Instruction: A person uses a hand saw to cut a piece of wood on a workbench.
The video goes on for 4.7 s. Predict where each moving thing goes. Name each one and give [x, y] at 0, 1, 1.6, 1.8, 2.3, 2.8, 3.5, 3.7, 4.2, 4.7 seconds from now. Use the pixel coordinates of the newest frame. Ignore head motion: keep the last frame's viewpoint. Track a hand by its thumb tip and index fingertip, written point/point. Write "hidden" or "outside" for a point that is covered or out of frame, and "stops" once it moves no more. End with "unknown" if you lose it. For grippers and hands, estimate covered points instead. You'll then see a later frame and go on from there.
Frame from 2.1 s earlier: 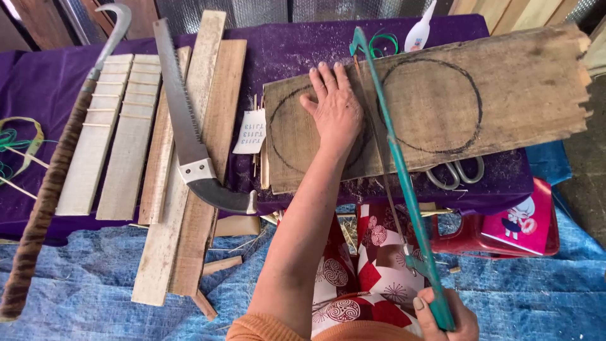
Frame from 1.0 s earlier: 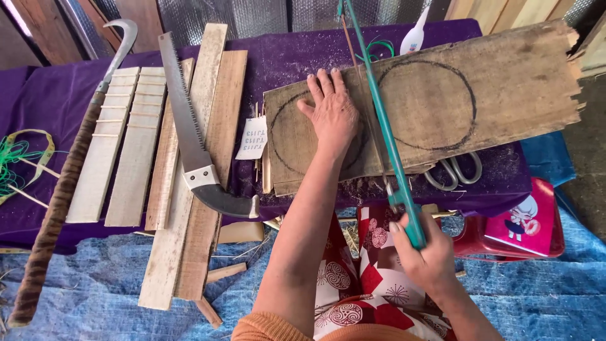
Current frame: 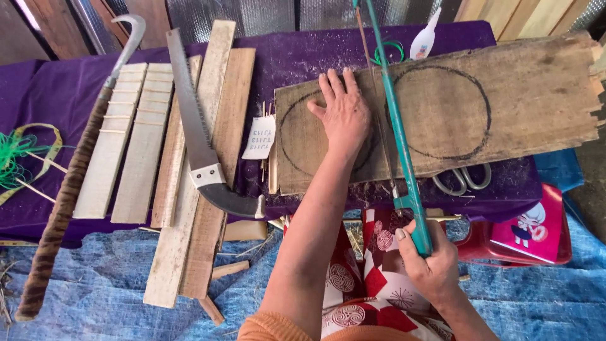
green hacksaw: [395, 114] [405, 174] [403, 155] [408, 164] [399, 117] [395, 115] [405, 147] [421, 183] [400, 111] [416, 178]
left hand: [350, 98]/[344, 70] [350, 100]/[346, 67] [349, 98]/[345, 68] [349, 102]/[347, 69] [353, 101]/[348, 69] [355, 96]/[350, 67] [349, 78]/[350, 77] [348, 84]/[350, 78] [351, 76]/[350, 79] [345, 85]/[351, 79]
right hand: [401, 235]/[406, 240] [419, 294]/[422, 298] [414, 284]/[416, 287] [419, 290]/[420, 299] [400, 236]/[405, 241] [397, 236]/[404, 238] [416, 268]/[419, 270] [432, 297]/[433, 301] [411, 229]/[417, 232] [433, 300]/[433, 304]

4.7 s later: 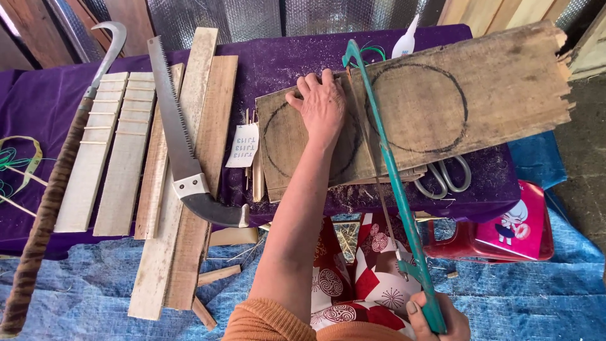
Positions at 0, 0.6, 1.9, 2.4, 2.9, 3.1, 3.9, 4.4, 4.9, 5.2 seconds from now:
green hacksaw: [395, 182] [384, 136] [398, 181] [376, 116] [404, 193] [398, 168] [404, 190] [379, 122] [401, 182] [382, 134]
right hand: [411, 302]/[412, 306] [395, 259]/[400, 263] [414, 304]/[414, 309] [388, 231]/[392, 239] [419, 313]/[419, 318] [414, 293]/[412, 294] [422, 311]/[422, 315] [393, 235]/[398, 240] [415, 304]/[415, 312] [395, 250]/[400, 256]

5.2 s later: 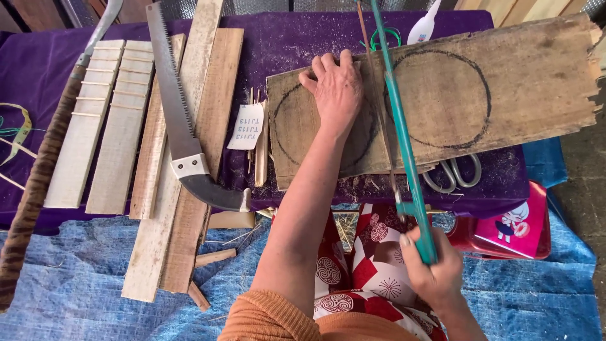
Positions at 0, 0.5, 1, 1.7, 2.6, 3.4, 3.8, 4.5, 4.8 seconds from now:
green hacksaw: [399, 120] [413, 170] [398, 114] [409, 146] [410, 158] [407, 141] [400, 115] [407, 141] [398, 110]
left hand: [340, 74]/[346, 68] [339, 73]/[347, 68] [341, 76]/[347, 66] [348, 65]/[352, 69] [343, 68]/[348, 68] [355, 63]/[350, 65] [347, 67]/[350, 66] [347, 65]/[351, 65] [342, 65]/[348, 66]
right hand: [404, 242]/[408, 247] [421, 296]/[421, 297] [406, 236]/[409, 241] [414, 276]/[416, 282] [419, 289]/[418, 294] [409, 267]/[412, 268] [401, 240]/[405, 245] [412, 267]/[413, 274] [403, 234]/[408, 238]

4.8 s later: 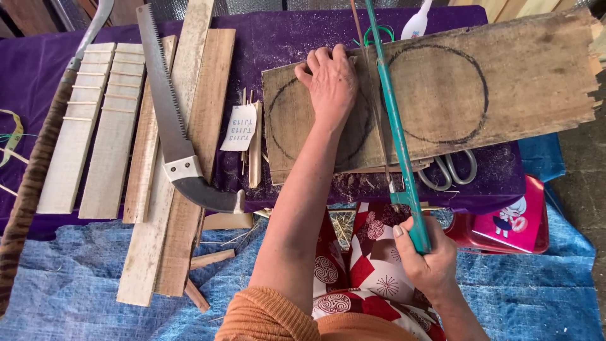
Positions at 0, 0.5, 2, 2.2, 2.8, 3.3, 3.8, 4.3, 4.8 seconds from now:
green hacksaw: [391, 107] [408, 174] [390, 101] [393, 125] [405, 147] [390, 103] [410, 166] [391, 96] [412, 174]
right hand: [398, 231]/[404, 235] [420, 300]/[420, 306] [397, 222]/[403, 227] [400, 247]/[403, 252] [416, 282]/[417, 285] [397, 228]/[401, 231] [418, 291]/[419, 299] [397, 220]/[402, 225] [421, 301]/[422, 308]

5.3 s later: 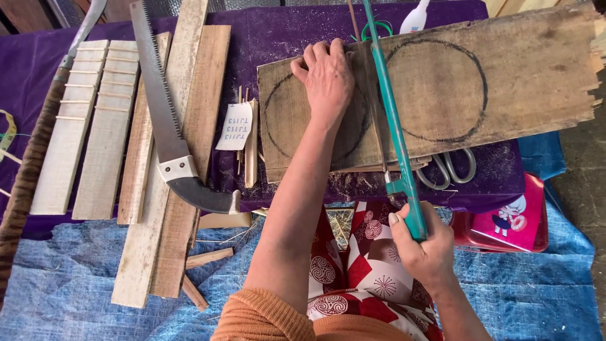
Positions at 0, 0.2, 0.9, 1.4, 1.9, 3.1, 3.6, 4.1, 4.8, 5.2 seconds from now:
green hacksaw: [388, 96] [388, 97] [393, 117] [398, 133] [408, 145] [391, 100] [404, 155] [396, 121] [416, 179] [401, 137]
right hand: [393, 219]/[400, 228] [395, 223]/[399, 230] [401, 244]/[402, 245] [406, 265]/[410, 271] [419, 280]/[418, 282] [401, 226]/[404, 230] [421, 287]/[419, 292] [403, 249]/[405, 250] [431, 310]/[432, 318] [413, 268]/[416, 270]

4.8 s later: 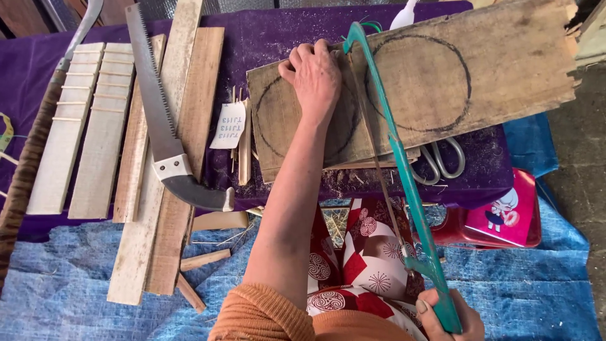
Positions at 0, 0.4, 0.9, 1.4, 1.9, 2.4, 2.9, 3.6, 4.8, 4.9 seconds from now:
green hacksaw: [404, 173] [388, 133] [385, 122] [382, 113] [385, 128] [392, 134] [382, 99] [379, 84] [400, 172] [407, 181]
right hand: [420, 300]/[421, 308] [401, 259]/[404, 261] [399, 252]/[402, 255] [393, 241]/[397, 247] [401, 262]/[404, 261] [405, 265]/[406, 268] [394, 229]/[397, 233] [394, 205]/[397, 208] [408, 295]/[410, 305] [442, 293]/[428, 298]

